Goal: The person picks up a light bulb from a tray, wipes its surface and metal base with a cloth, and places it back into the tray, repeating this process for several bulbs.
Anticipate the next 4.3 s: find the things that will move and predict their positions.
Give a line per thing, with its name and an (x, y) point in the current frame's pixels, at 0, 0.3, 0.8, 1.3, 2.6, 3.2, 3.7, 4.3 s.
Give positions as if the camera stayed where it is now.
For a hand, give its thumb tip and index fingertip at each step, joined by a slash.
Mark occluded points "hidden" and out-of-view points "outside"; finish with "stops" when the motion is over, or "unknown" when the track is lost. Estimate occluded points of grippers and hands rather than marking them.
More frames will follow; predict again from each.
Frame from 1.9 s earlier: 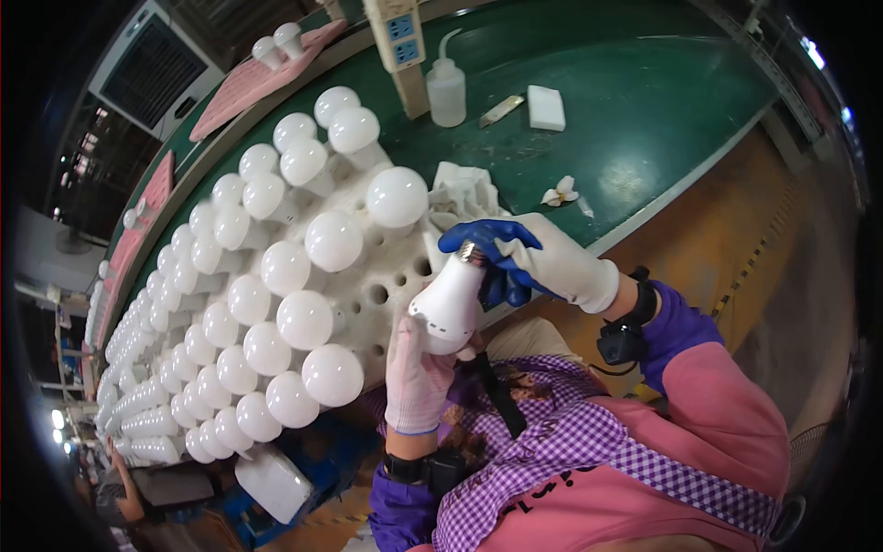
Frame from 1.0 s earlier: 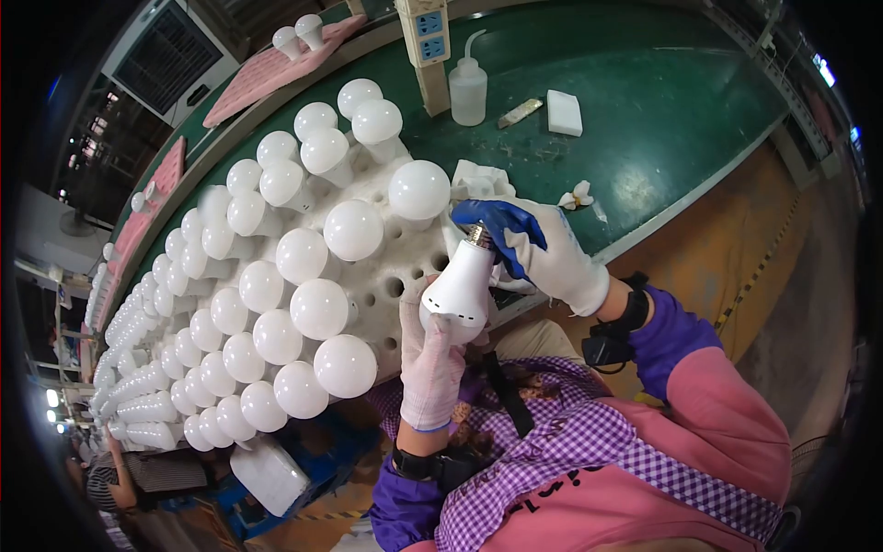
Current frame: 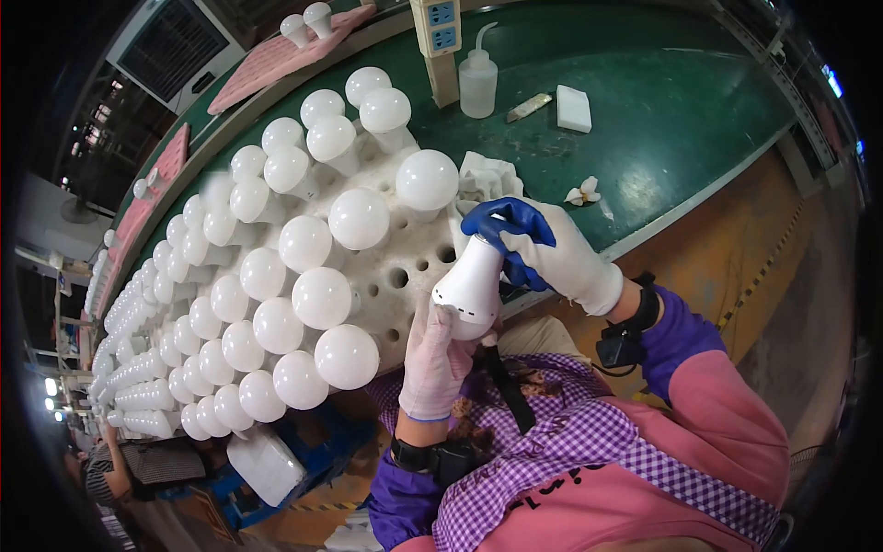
white LED bulb: (469, 287) (470, 292) (466, 296) (466, 287) (455, 291) (446, 286) (442, 292) (360, 112)
left hand: (439, 307)/(460, 270) (457, 301)/(454, 263) (463, 299)/(453, 267) (492, 323)/(433, 267) (461, 284)/(444, 262) (478, 306)/(416, 259) (468, 314)/(424, 259) (421, 336)/(376, 297)
right hand: (487, 234)/(475, 228) (490, 255)/(478, 235) (487, 260)/(476, 239) (541, 229)/(485, 223) (492, 261)/(475, 239) (502, 249)/(476, 220) (505, 271)/(474, 233) (421, 59)/(404, 60)

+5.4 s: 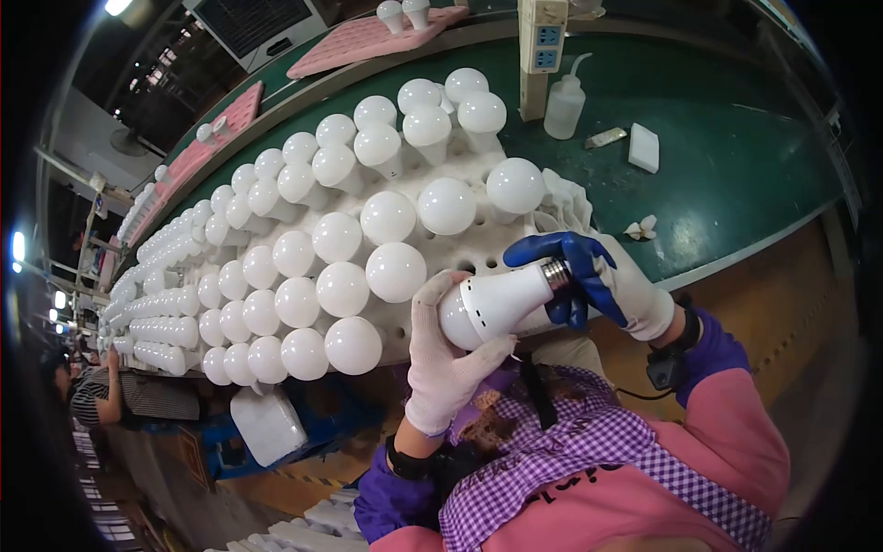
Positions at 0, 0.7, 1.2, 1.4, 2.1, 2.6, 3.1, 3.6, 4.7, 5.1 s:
white LED bulb: (494, 304) (508, 296) (512, 299) (516, 297) (516, 300) (513, 301) (514, 310) (517, 301) (511, 305) (506, 294)
left hand: (512, 342)/(456, 275) (482, 309)/(464, 260) (483, 307)/(474, 263) (495, 317)/(482, 263) (492, 320)/(481, 264) (497, 338)/(477, 263) (463, 302)/(502, 282) (529, 346)/(480, 267) (510, 340)/(498, 278) (500, 319)/(472, 268)
right hand: (578, 250)/(522, 260) (553, 302)/(536, 257) (556, 302)/(542, 254) (564, 293)/(544, 258) (557, 296)/(543, 258) (559, 295)/(543, 256) (550, 337)/(535, 263) (555, 300)/(539, 260) (553, 323)/(537, 264) (550, 289)/(529, 249)

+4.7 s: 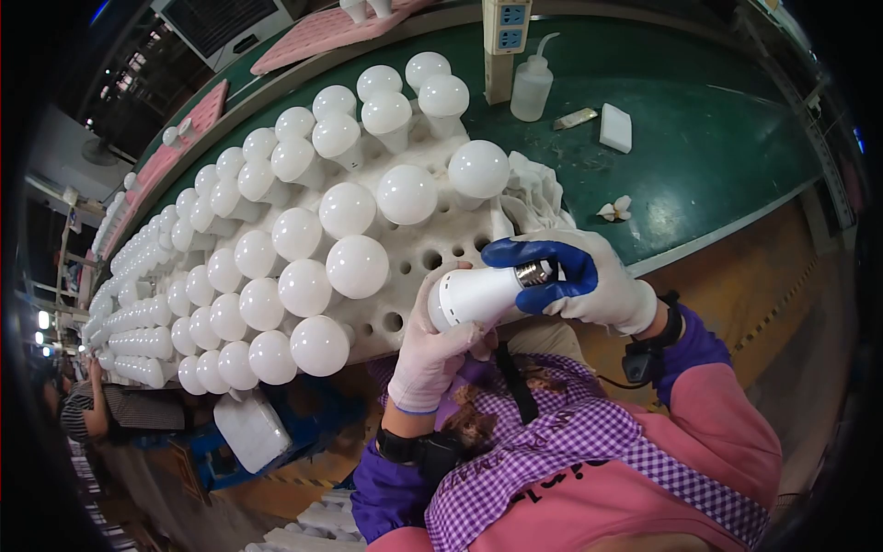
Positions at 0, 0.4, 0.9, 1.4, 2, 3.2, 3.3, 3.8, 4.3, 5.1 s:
white LED bulb: (479, 297) (470, 285) (403, 30) (291, 79) stops
white LED bulb: (357, 266) (357, 266) (364, 265) (411, 271) (444, 290) (428, 179) (421, 73) (400, 52) (400, 52) hidden
white LED bulb: (407, 195) (407, 195) (407, 195) (407, 195) (407, 195) (407, 195) (407, 195) (392, 207) (436, 259) (437, 280)
left hand: (480, 334)/(466, 267) (468, 312)/(437, 258) (384, 300)/(356, 244) (439, 307)/(356, 253) (412, 328)/(442, 277) (454, 285)/(383, 229) (440, 268)/(370, 208) (434, 218)/(352, 171) (454, 286)/(388, 228) (357, 267)/(401, 238)
right hand: (525, 314)/(505, 251) (520, 277)/(496, 235) (428, 15)/outside (488, 265)/(447, 216) (487, 292)/(460, 244) (485, 168)/(464, 116) (467, 66)/(452, 32) (498, 134)/(484, 105) (490, 264)/(461, 212) (506, 314)/(493, 245)

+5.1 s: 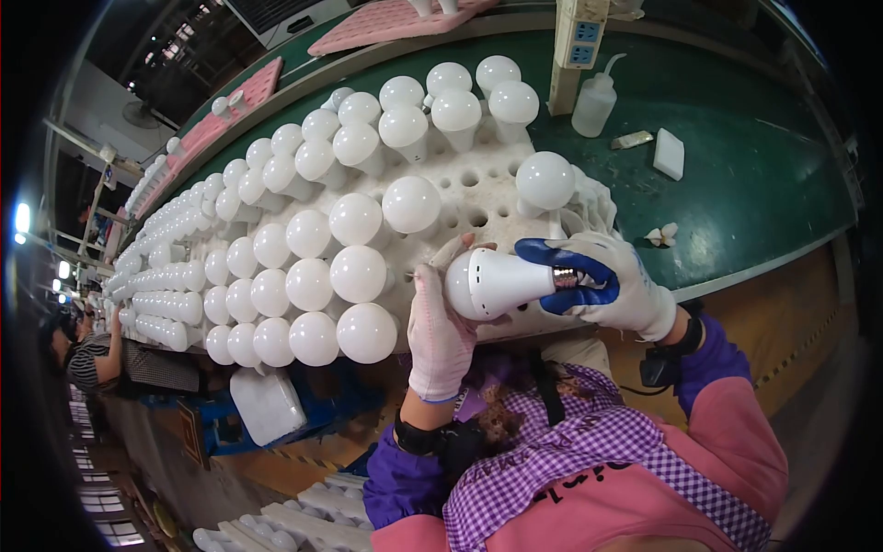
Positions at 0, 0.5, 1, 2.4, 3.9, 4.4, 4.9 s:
white LED bulb: (497, 283) (502, 276) (497, 281) (493, 285) (479, 287) (500, 307) (463, 328)
small cloth-wrapped scraper: (662, 236) (662, 236) (664, 233) (625, 238) (502, 278) (483, 235) (464, 240)
left hand: (421, 260)/(464, 237) (482, 297)/(459, 235) (504, 308)/(467, 252) (507, 310)/(464, 255) (509, 308)/(469, 255) (506, 334)/(469, 274) (480, 367)/(423, 301)
right hand: (557, 323)/(554, 256) (549, 302)/(539, 238) (672, 236)/(686, 209) (623, 256)/(624, 217) (513, 309)/(501, 280) (494, 244)/(484, 224) (503, 250)/(477, 211)

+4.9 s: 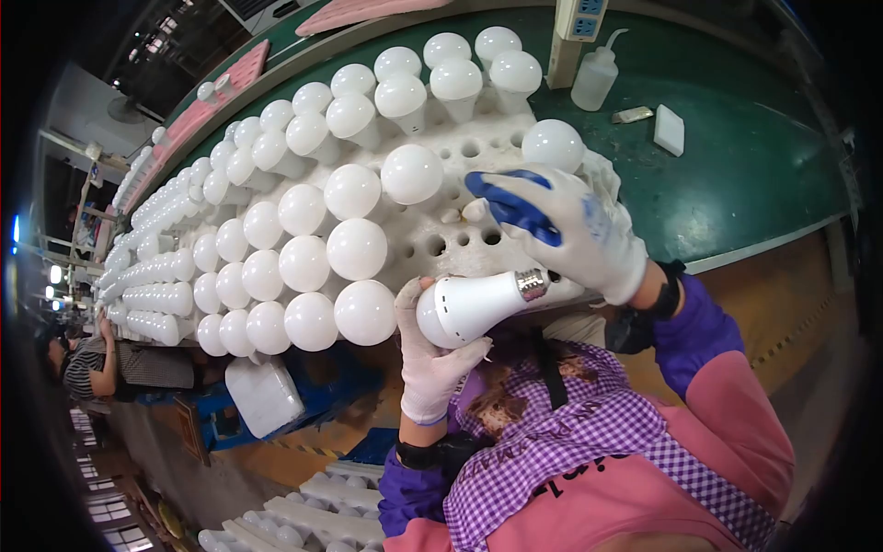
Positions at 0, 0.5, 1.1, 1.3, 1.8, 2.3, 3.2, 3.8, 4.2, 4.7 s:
white LED bulb: (469, 305) (492, 293) (503, 278) (503, 278) (486, 291) (469, 291) (457, 308) (459, 303) (459, 303) (467, 295)
small cloth-wrapped scraper: (469, 211) (475, 193) (475, 193) (475, 193) (475, 193) (475, 193) (453, 285) (471, 277) (482, 271) (495, 264)
left hand: (488, 346)/(425, 277) (410, 292)/(477, 265) (478, 318)/(455, 248) (473, 316)/(467, 252) (477, 334)/(445, 269) (482, 330)/(439, 278) (467, 322)/(433, 281) (469, 318)/(435, 281) stops
right hand: (512, 220)/(485, 178) (543, 318)/(519, 249) (545, 273)/(524, 226) (541, 270)/(522, 224) (524, 263)/(499, 237) (533, 242)/(520, 199) (500, 298)/(472, 277) (513, 301)/(488, 278) (512, 299)/(494, 280) (516, 288)/(500, 260)

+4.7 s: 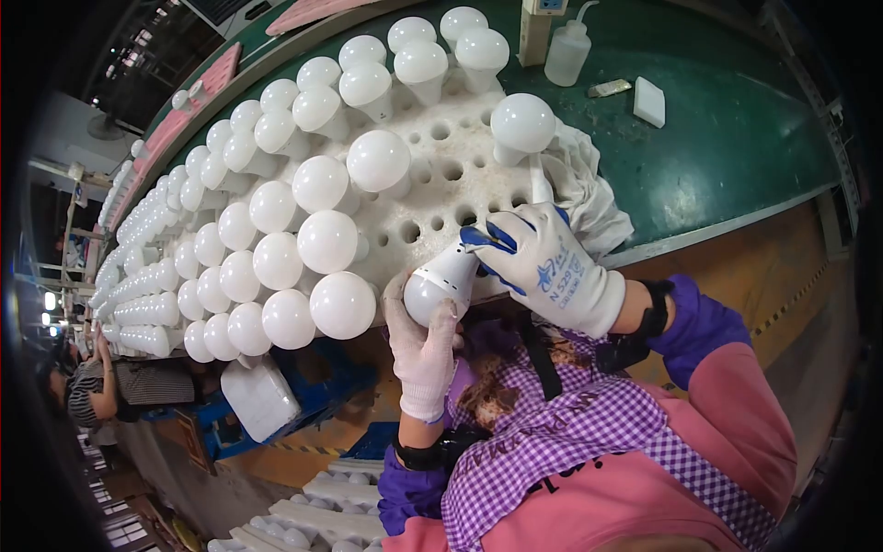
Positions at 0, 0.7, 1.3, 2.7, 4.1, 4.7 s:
white LED bulb: (443, 282) (451, 283) (448, 300) (508, 256) (574, 249) (560, 237)
small cloth-wrapped scraper: (469, 247) (504, 229) (437, 277) (482, 166) stops
white wiping cloth: (584, 190) (584, 190) (584, 190) (544, 194) (606, 212) (603, 238)
left hand: (445, 301)/(410, 272) (468, 320)/(410, 281) (473, 318)/(414, 278) (521, 269)/(499, 231) (572, 306)/(518, 221) (558, 295)/(523, 239)
right hand: (494, 270)/(475, 243) (499, 241)/(493, 205) (484, 284)/(468, 270) (555, 256)/(537, 214) (608, 272)/(605, 183) (595, 249)/(581, 183)

